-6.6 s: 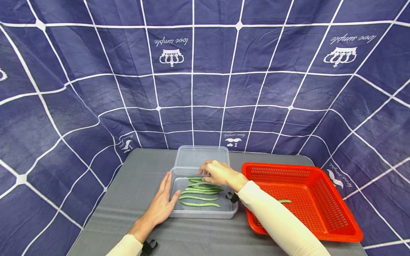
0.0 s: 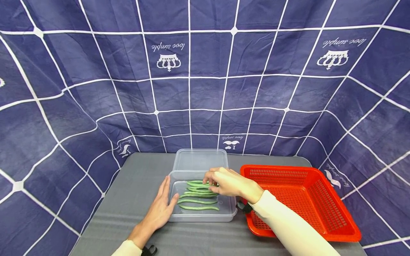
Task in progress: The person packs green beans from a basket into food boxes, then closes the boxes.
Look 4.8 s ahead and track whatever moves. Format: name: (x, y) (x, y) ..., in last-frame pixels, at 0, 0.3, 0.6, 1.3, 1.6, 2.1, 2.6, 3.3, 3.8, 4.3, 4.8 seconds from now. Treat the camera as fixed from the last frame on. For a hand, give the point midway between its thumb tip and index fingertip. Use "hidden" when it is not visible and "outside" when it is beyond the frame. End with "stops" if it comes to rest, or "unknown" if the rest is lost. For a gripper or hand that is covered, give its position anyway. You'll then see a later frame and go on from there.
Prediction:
green bean: (203, 186) (200, 189) (197, 191) (200, 203) stops
clear plastic box lid: (201, 160) (201, 160) (201, 160) (201, 160) (201, 160) (201, 160) (201, 160) (201, 160) (201, 160) (200, 157) (198, 152)
right hand: (205, 189) (200, 191) (197, 194) (198, 194) (199, 191) (208, 174) (213, 159) (214, 158) (214, 160) (215, 154) (220, 146)

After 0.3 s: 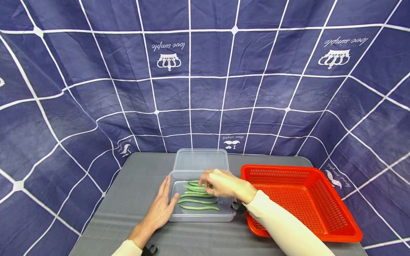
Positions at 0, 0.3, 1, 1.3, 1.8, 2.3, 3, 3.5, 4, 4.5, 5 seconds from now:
green bean: (200, 188) (197, 191) (200, 202) stops
clear plastic box lid: (201, 160) (201, 160) (201, 160) (201, 160) (201, 160) (201, 160) (201, 160) (202, 160) (200, 156) (198, 152) (197, 150)
right hand: (200, 191) (197, 194) (198, 194) (199, 191) (208, 174) (214, 159) (214, 158) (214, 160) (215, 154) (220, 146) (226, 142)

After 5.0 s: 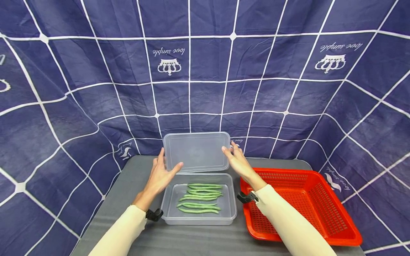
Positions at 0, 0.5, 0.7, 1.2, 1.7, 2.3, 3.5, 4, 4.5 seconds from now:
clear plastic box lid: (197, 152) (199, 154) (201, 155) (201, 169) (202, 181) (200, 189) (198, 192) stops
left hand: (167, 156) (166, 157) (166, 161) (162, 173) (165, 187) (164, 200) (169, 190) (178, 183) (179, 185)
right hand: (226, 145) (230, 149) (232, 154) (231, 172) (229, 192) (225, 206) (221, 193) (215, 183) (216, 186)

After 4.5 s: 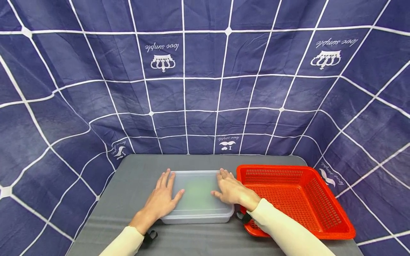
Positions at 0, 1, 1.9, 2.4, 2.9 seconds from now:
right hand: (213, 184) (209, 198) (213, 191) stops

